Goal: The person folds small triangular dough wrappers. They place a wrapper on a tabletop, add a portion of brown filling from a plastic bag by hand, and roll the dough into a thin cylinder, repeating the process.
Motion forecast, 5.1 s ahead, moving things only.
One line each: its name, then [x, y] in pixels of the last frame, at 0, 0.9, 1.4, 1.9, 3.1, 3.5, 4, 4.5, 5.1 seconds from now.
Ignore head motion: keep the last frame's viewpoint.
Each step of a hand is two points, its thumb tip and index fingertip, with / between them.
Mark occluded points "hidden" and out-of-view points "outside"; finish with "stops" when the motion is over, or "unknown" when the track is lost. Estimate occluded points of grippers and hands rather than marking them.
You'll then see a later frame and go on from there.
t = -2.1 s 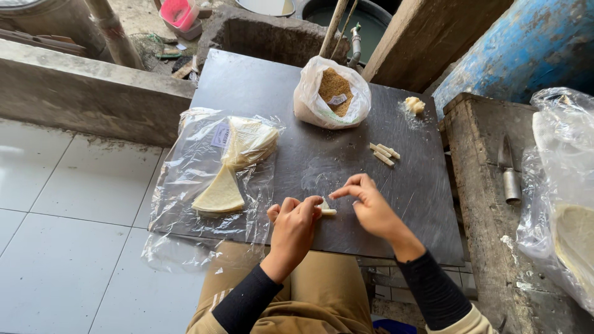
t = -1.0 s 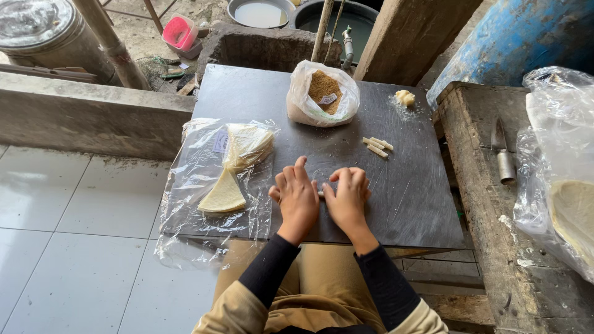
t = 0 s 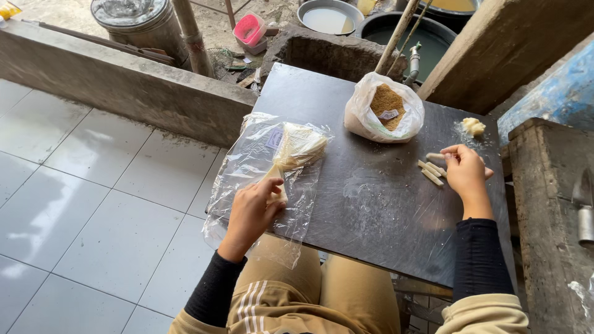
triangular dough wrapper: hidden [296, 179] [372, 208] [365, 212] stops
left hand: [283, 201]/[279, 182] [303, 182]/[302, 165] [371, 222]/[377, 205] [368, 228]/[371, 210] [363, 228]/[367, 210] [363, 230]/[366, 213] [363, 229]/[366, 213] [362, 229]/[366, 213] [347, 215]/[345, 195]
right hand: [446, 154]/[443, 153] [450, 157]/[446, 150] [494, 155]/[489, 136] [480, 134]/[470, 133] [382, 199]/[372, 186] [415, 110]/[408, 96] [394, 109]/[380, 94] [381, 96]/[377, 82] [409, 111]/[417, 95]

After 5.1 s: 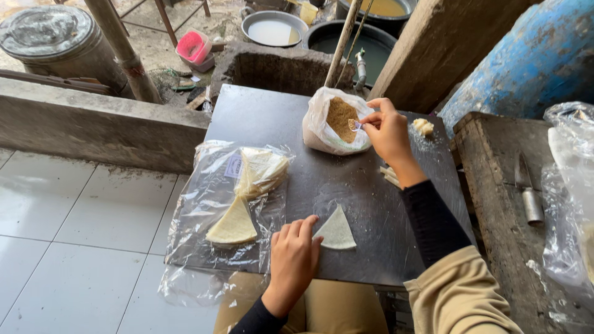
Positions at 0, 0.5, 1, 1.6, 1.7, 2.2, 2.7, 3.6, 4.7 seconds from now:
triangular dough wrapper: [335, 231] [335, 231] [335, 231] [339, 228] [339, 229] [340, 227] [338, 227] [335, 222] [336, 218]
small white and purple scoop: [355, 125] [342, 228] [347, 208] [337, 124] stops
left hand: [318, 239]/[313, 218] [319, 239]/[312, 219] [315, 235]/[316, 218] [334, 233]/[336, 217] [334, 233]/[337, 218] [334, 237]/[337, 219] [335, 245]/[339, 228] [330, 227]/[330, 207] [333, 225]/[328, 215]
right hand: [364, 122]/[368, 105] [350, 226]/[343, 213] [358, 207]/[353, 195] [359, 135]/[359, 116] [366, 188]/[361, 169] [348, 237]/[347, 213] [344, 240]/[348, 211] [339, 232]/[342, 203] [339, 224]/[350, 204]

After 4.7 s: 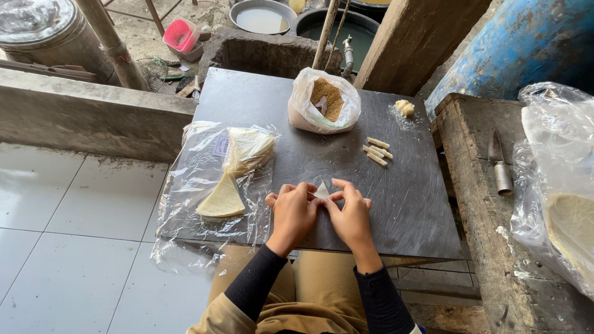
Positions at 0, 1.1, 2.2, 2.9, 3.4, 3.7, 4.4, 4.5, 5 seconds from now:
triangular dough wrapper: [321, 195] [322, 202] [362, 150] [374, 147] stops
triangular dough wrapper: hidden hidden hidden [235, 193] [319, 208] stops
left hand: [318, 201]/[313, 191] [317, 204]/[315, 189] [241, 217]/[232, 192] [236, 191]/[230, 175] [313, 224]/[311, 205] [309, 219]/[311, 201] stops
right hand: [324, 200]/[334, 181] [327, 204]/[330, 188] [373, 154]/[369, 144] [377, 145]/[382, 134] [351, 193]/[332, 179] [343, 199]/[317, 187] [337, 192]/[314, 185] [342, 190]/[317, 182] [333, 192]/[319, 183]

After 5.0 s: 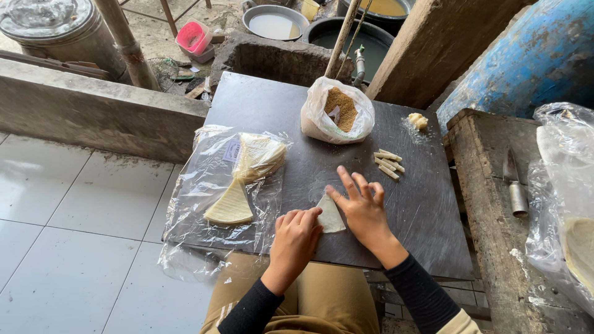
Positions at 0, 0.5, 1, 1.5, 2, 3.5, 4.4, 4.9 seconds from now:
small white and purple scoop: [334, 113] [334, 113] [330, 111] [344, 115] [361, 121] [334, 115] stops
left hand: [320, 228]/[318, 210] [320, 230]/[319, 213] [319, 227]/[319, 212] [319, 225]/[319, 211] [308, 225]/[305, 207] [327, 220]/[327, 200] [327, 231]/[332, 210] [322, 228]/[326, 209]
right hand: [342, 200]/[329, 190] [357, 114]/[358, 105] [339, 109]/[334, 99] [334, 99]/[333, 94] [362, 124]/[368, 112] [356, 188]/[360, 174] [336, 220]/[338, 202] [331, 226]/[335, 200]

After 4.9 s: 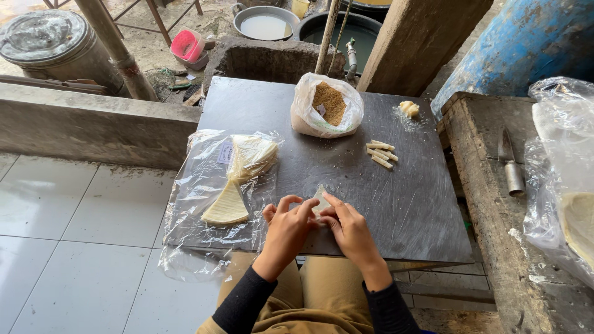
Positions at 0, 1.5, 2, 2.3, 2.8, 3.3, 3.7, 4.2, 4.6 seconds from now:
triangular dough wrapper: [321, 203] [319, 197] [321, 201] [321, 201] [321, 205] [320, 197] [367, 144] [374, 147] [374, 147]
triangular dough wrapper: hidden hidden hidden hidden hidden hidden hidden [231, 204] [275, 166]
left hand: [314, 221]/[315, 202] [313, 202]/[314, 187] [314, 203]/[310, 186] [316, 205]/[318, 192] [318, 201]/[301, 175] [304, 178]/[288, 150] [241, 223]/[235, 200] [233, 212]/[230, 197] [280, 166]/[274, 151]
right hand: [322, 218]/[324, 192] [323, 202]/[328, 180] [323, 206]/[331, 187] [327, 210]/[328, 189] [325, 201]/[338, 182] [326, 190]/[329, 176] [371, 143]/[372, 135] [427, 136]/[424, 119] [422, 116]/[411, 102]

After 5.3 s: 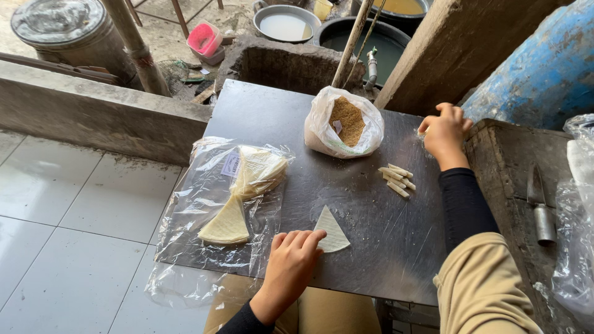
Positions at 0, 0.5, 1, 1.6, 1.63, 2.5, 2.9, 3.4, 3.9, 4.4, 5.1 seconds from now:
small white and purple scoop: [337, 126] [337, 126] [337, 126] [337, 126] [337, 126] [350, 122] [357, 120] [355, 120] [354, 120] [359, 125] [368, 133]
left hand: [320, 249]/[322, 233] [310, 251]/[320, 234] [310, 248]/[318, 235] [310, 248]/[318, 235] [310, 248]/[318, 235] [309, 250]/[318, 236] [310, 248]/[318, 236] [310, 248]/[318, 235] [309, 245]/[309, 227] [311, 244]/[308, 222] [311, 241]/[302, 214]
right hand: [428, 132]/[421, 133] [372, 214]/[349, 206] [347, 220]/[332, 206] [347, 198]/[344, 200] [356, 188]/[347, 187] [337, 134]/[336, 101] [355, 110]/[349, 95] [343, 117]/[338, 106] [359, 121]/[368, 104] [345, 120]/[344, 105] [366, 141]/[373, 122]

